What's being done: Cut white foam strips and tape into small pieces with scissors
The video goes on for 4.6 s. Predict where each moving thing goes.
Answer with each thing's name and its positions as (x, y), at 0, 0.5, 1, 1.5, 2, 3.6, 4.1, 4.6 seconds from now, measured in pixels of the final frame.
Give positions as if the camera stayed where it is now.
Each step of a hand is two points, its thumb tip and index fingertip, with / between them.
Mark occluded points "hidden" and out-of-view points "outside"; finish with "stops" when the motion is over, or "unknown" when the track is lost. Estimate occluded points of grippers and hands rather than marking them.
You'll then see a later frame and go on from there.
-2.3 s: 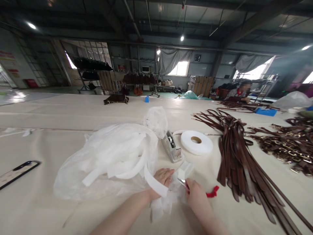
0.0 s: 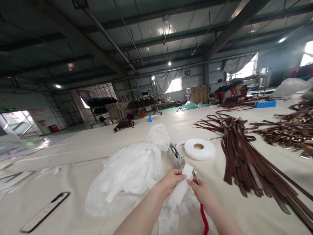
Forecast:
small snip scissors with red ribbon: (205, 190) (201, 179) (198, 182) (190, 198) (186, 223) (179, 226) (184, 215) (175, 231)
wide white foam strip: (181, 187) (189, 189) (186, 193) (184, 209) (169, 223) (169, 234) outside (164, 217)
narrow white foam strip: (180, 185) (170, 173) (133, 178) hidden hidden hidden hidden hidden
left hand: (188, 175)/(185, 176) (170, 163)/(172, 166) (141, 160)/(140, 159) (182, 199)/(186, 208) (175, 210)/(175, 219) (178, 228)/outside (173, 231)/(172, 232) (165, 218)/(165, 222)

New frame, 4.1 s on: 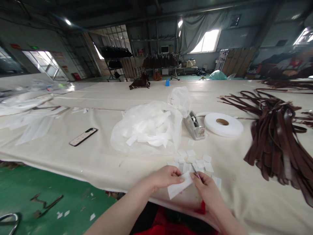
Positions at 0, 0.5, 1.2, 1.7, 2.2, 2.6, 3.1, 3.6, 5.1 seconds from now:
small snip scissors with red ribbon: (196, 173) (187, 182) (186, 181) (187, 181) (185, 179) (192, 177) (201, 157) (204, 149) (232, 145)
wide white foam strip: (180, 185) (178, 169) (181, 175) (182, 176) (182, 179) hidden hidden hidden hidden
pile of small white foam pieces: (196, 164) (196, 164) (196, 164) (196, 164) (196, 164) (196, 164) (197, 157) (203, 148) (210, 147)
left hand: (187, 182)/(183, 181) (180, 171)/(177, 172) (185, 178)/(181, 182) (185, 174)/(181, 180) (186, 179)/(182, 185) (173, 170)/(172, 175) (195, 178)/(183, 145) (202, 168)/(188, 140) (199, 153)/(202, 151)
right hand: (190, 174)/(192, 183) (190, 177)/(185, 192) (186, 177)/(184, 190) (186, 177)/(187, 190) (184, 175)/(186, 188) (195, 174)/(196, 187) (201, 158)/(201, 158) (203, 148)/(202, 152) (226, 143)/(218, 144)

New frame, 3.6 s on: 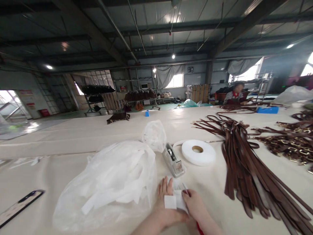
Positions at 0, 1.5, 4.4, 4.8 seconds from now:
small snip scissors with red ribbon: (186, 191) (209, 180) (195, 153) (200, 156)
white foam tape roll: (198, 151) (198, 151) (199, 152) (205, 157)
pile of small white foam pieces: (177, 198) (185, 193) hidden hidden
left hand: (187, 224)/(168, 181) (182, 198)/(185, 193) (191, 175)/(193, 165) (197, 177)/(198, 174)
right hand: (185, 189)/(185, 195) (202, 180)/(197, 181) (193, 158)/(195, 157) (200, 167)/(201, 161)

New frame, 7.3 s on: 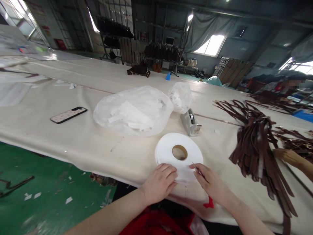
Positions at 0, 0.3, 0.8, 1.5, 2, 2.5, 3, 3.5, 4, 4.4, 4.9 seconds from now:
small snip scissors with red ribbon: (198, 170) (198, 169) (199, 166) (198, 190) (190, 198) (184, 198) (185, 198) (181, 195) (178, 193) (189, 199) (189, 195)
white foam tape roll: (179, 154) (180, 154) (179, 155) (184, 164) (185, 165) (186, 164) (185, 165) (183, 167) (185, 167) (183, 165) (183, 164)
left hand: (177, 183)/(178, 177) (182, 188)/(184, 184) (180, 185)/(182, 184) (175, 194)/(178, 194) (175, 197)/(178, 196) (175, 196)/(179, 196) (179, 196)/(178, 196) (179, 196)/(178, 194) (178, 198)/(177, 195) (171, 202)/(172, 202) (171, 201)/(174, 200)
right hand: (196, 171)/(190, 169) (196, 170)/(191, 171) (199, 169)/(194, 171) (196, 193)/(203, 196) (191, 199)/(194, 200) (187, 198)/(187, 198) (188, 200)/(189, 202) (187, 199)/(188, 199) (184, 197)/(182, 196) (193, 201)/(194, 200) (192, 197)/(192, 196)

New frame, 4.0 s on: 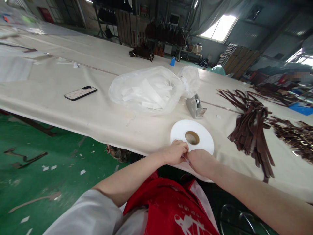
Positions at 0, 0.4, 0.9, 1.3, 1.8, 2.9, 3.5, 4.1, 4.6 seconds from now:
small snip scissors with red ribbon: (186, 157) (195, 161) (195, 158) (189, 157) (188, 156) (189, 158) (189, 159) (198, 165) (190, 160)
left hand: (186, 161)/(185, 159) (180, 163)/(182, 163) (181, 162)/(183, 161) (181, 160)/(183, 161) (180, 160)/(182, 160) (180, 158)/(182, 159) (180, 158)/(186, 157) (181, 160)/(185, 161) (182, 161)/(185, 162)
right hand: (191, 159)/(189, 159) (198, 162)/(199, 162) (198, 159)/(198, 159) (193, 158)/(191, 159) (193, 156)/(192, 159) (192, 157)/(192, 158) (192, 159)/(192, 159) (201, 167)/(201, 167) (195, 161)/(191, 162)

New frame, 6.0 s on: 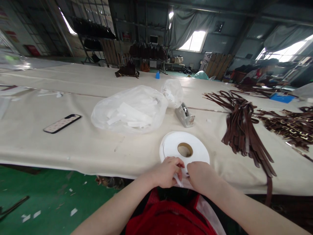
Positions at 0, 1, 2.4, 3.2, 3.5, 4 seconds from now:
small snip scissors with red ribbon: (188, 174) (186, 174) (190, 183) (205, 189) (198, 184) (192, 179)
left hand: (178, 183)/(180, 182) (179, 174)/(183, 173) (179, 181)/(183, 181) (174, 179)/(180, 181) (181, 180)/(183, 178) (179, 180)/(182, 180)
right hand: (192, 173)/(191, 175) (190, 176)/(188, 174) (196, 182)/(193, 182) (211, 190)/(208, 187) (203, 186)/(202, 185) (197, 180)/(195, 180)

